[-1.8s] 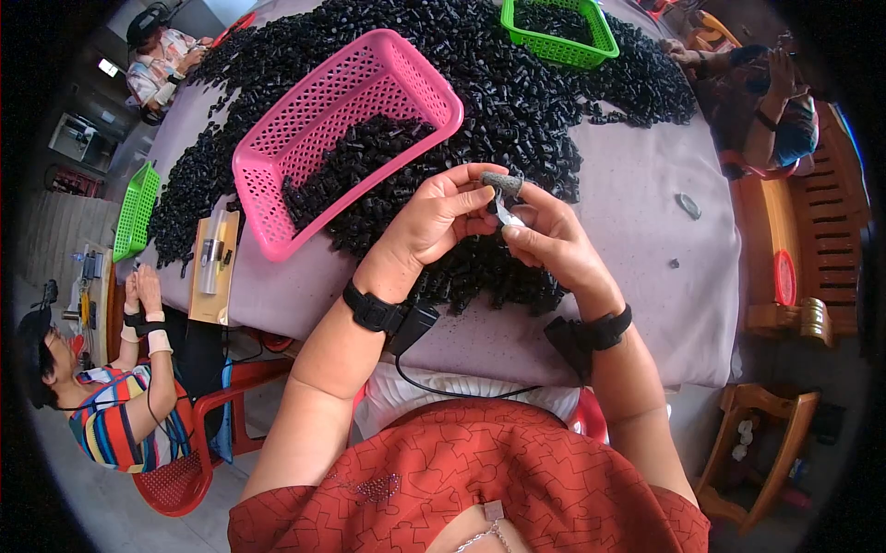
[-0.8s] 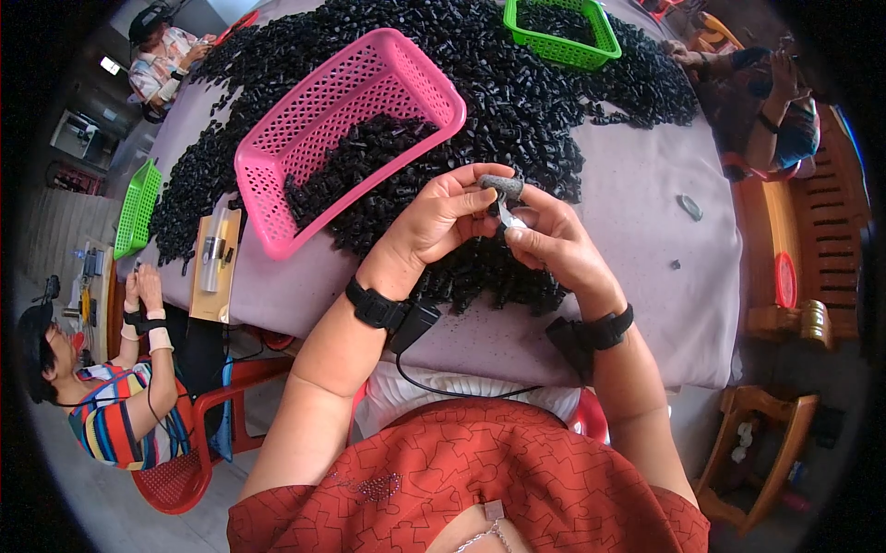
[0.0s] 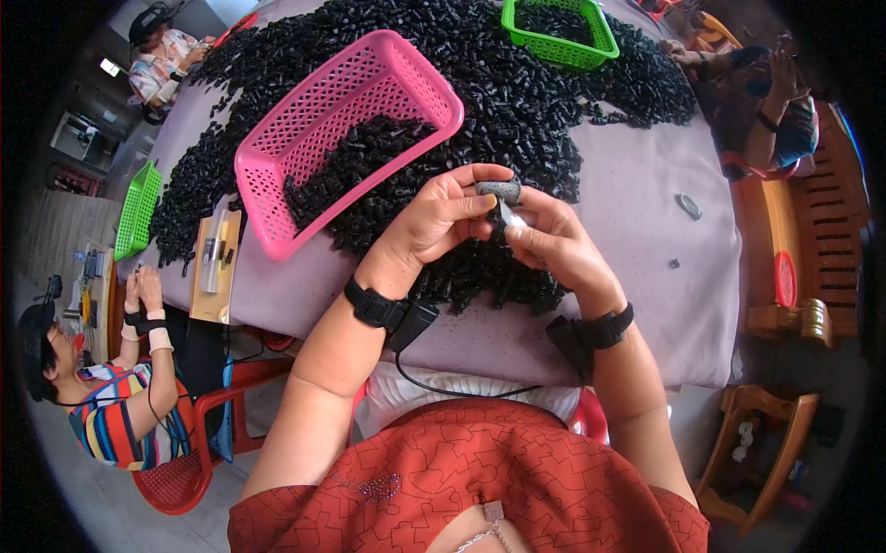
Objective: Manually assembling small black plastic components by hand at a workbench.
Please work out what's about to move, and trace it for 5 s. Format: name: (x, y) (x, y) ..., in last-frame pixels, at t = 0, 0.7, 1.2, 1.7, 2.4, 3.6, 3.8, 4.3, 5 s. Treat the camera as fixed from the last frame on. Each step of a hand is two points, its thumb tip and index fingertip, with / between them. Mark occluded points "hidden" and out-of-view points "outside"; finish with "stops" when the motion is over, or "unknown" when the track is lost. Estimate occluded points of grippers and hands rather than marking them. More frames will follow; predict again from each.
small trimming knife: (514, 220) (534, 200) (540, 197) (538, 191) (529, 190) (525, 188) (527, 185) (520, 189) (525, 193)
left hand: (490, 194)/(508, 174) (400, 135)/(397, 119) (600, 467)/(660, 443) outside outside outside outside outside outside
right hand: (507, 226)/(489, 194) (528, 197)/(512, 183) (532, 198)/(516, 177) (531, 191)/(516, 171) (524, 189)/(509, 183) (520, 190)/(519, 199) (521, 192)/(516, 192) (514, 199)/(510, 201) (512, 201)/(500, 195)

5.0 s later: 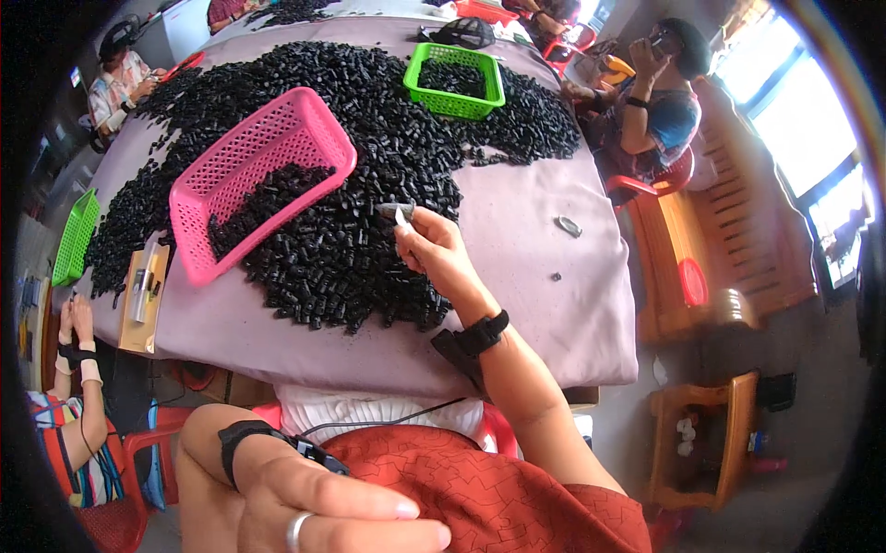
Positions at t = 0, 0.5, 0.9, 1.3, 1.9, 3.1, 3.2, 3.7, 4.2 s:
left hand: outside outside outside outside (368, 213)/(370, 204) (611, 542)/(610, 517) (631, 515)/(625, 491) (563, 364)/(570, 345) (606, 514)/(644, 482)
right hand: (391, 228)/(382, 225) (402, 219)/(392, 215) (408, 225)/(397, 210) (404, 222)/(393, 212) (406, 217)/(398, 212) (416, 222)/(407, 210) (415, 222)/(406, 210) (405, 227)/(395, 215) (397, 227)/(386, 217)

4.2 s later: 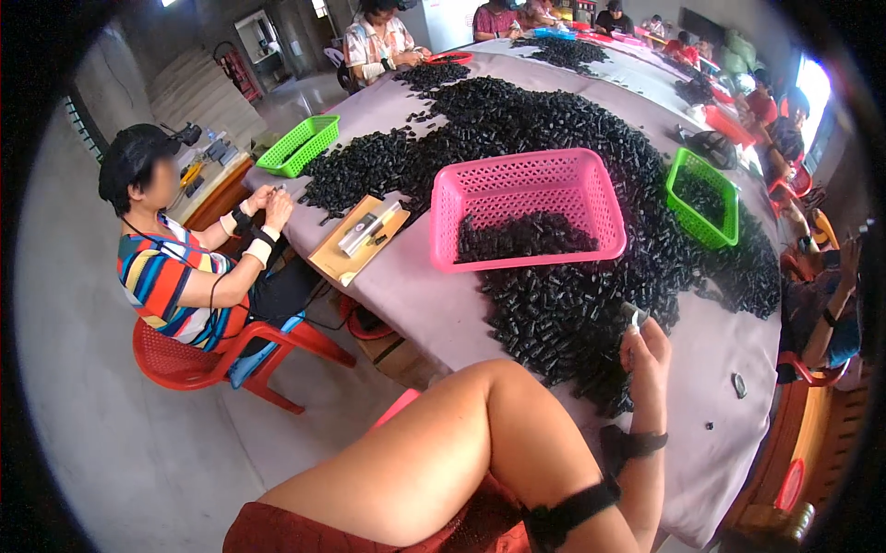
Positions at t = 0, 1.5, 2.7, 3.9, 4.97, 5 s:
small trimming knife: (634, 322) (636, 327) (634, 329) (622, 337) stops
left hand: outside (595, 327)/(602, 314) (595, 333)/(605, 324) (618, 307)/(623, 302) stops
right hand: (633, 325)/(627, 311) (631, 329)/(627, 328) (629, 331)/(626, 324) (617, 341)/(624, 305) stops

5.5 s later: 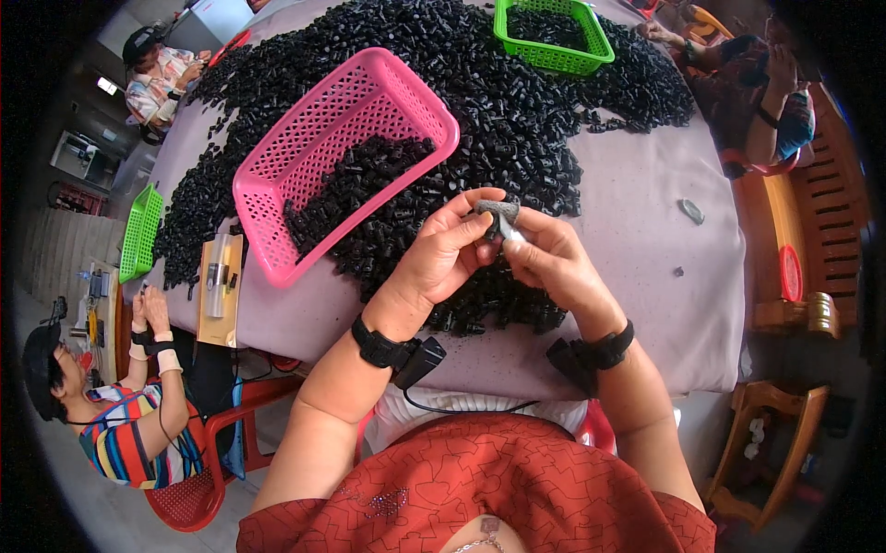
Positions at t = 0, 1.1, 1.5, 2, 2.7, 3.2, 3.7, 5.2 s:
small trimming knife: (512, 235) (504, 244) (511, 231) (525, 222) (520, 220) (514, 220) (517, 225) (505, 237)
small black plastic piece: hidden hidden hidden hidden hidden hidden (474, 204) (491, 218)
left hand: (486, 213)/(499, 194) (483, 211)/(495, 190) (483, 209)/(491, 190) (383, 161)/(382, 143) (477, 222)/(484, 193) (473, 213)/(468, 207) (462, 189)/(472, 189) (480, 208)/(488, 192)
right hand: (505, 242)/(489, 218) (501, 253)/(485, 206) (508, 238)/(489, 209) (517, 223)/(499, 202) (514, 224)/(501, 212) (511, 224)/(499, 218) (509, 231)/(495, 212) (502, 247)/(491, 200)

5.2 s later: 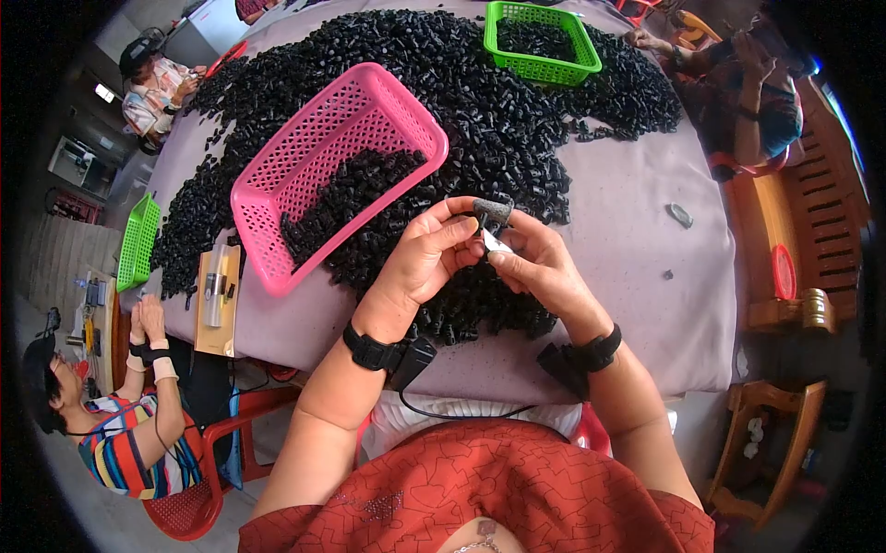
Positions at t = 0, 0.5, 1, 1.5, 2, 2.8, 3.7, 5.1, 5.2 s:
small trimming knife: (496, 245) (496, 246) (496, 248) (496, 249) (495, 251) (497, 244) (518, 220) stops
left hand: (471, 218)/(479, 202) (473, 219)/(480, 204) (474, 220)/(483, 204) (470, 221)/(486, 206) (473, 223)/(488, 208) (474, 228)/(488, 208) (362, 175)/(359, 158) (455, 247)/(461, 231) (459, 246)/(464, 231)
right hand: (493, 255)/(482, 210) (491, 254)/(480, 213) (493, 256)/(478, 218) (494, 257)/(478, 216) (493, 258)/(476, 220) (495, 254)/(477, 227) (514, 221)/(500, 212) (509, 225)/(505, 233) (512, 224)/(512, 233)

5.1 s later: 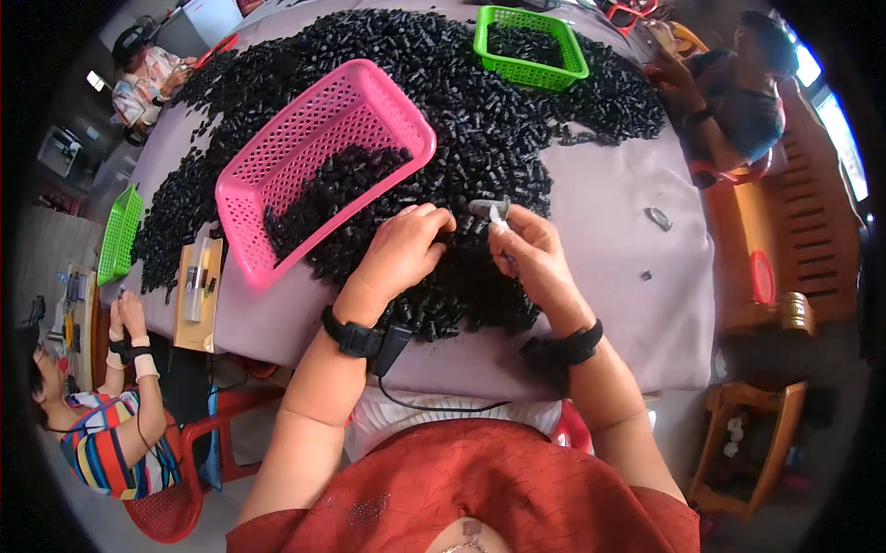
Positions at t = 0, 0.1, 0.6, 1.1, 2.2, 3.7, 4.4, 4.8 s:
small trimming knife: (498, 223) (501, 219) (502, 221) (479, 243) (489, 237) (481, 241) stops
small black plastic piece: hidden hidden (450, 220) (469, 222) (471, 234) (464, 225) stops
left hand: (438, 244)/(445, 228) (442, 243)/(448, 229) (447, 230)/(457, 213) (455, 217)/(465, 205) (457, 225)/(468, 221) (452, 215)/(459, 201) (454, 217)/(467, 202) (456, 218)/(467, 203)
right hand: (493, 223)/(489, 230) (496, 222)/(495, 232) (496, 223)/(491, 227) (476, 254)/(471, 205) (482, 250)/(468, 209) (480, 250)/(469, 209) (478, 255)/(461, 211) (478, 253)/(461, 213)

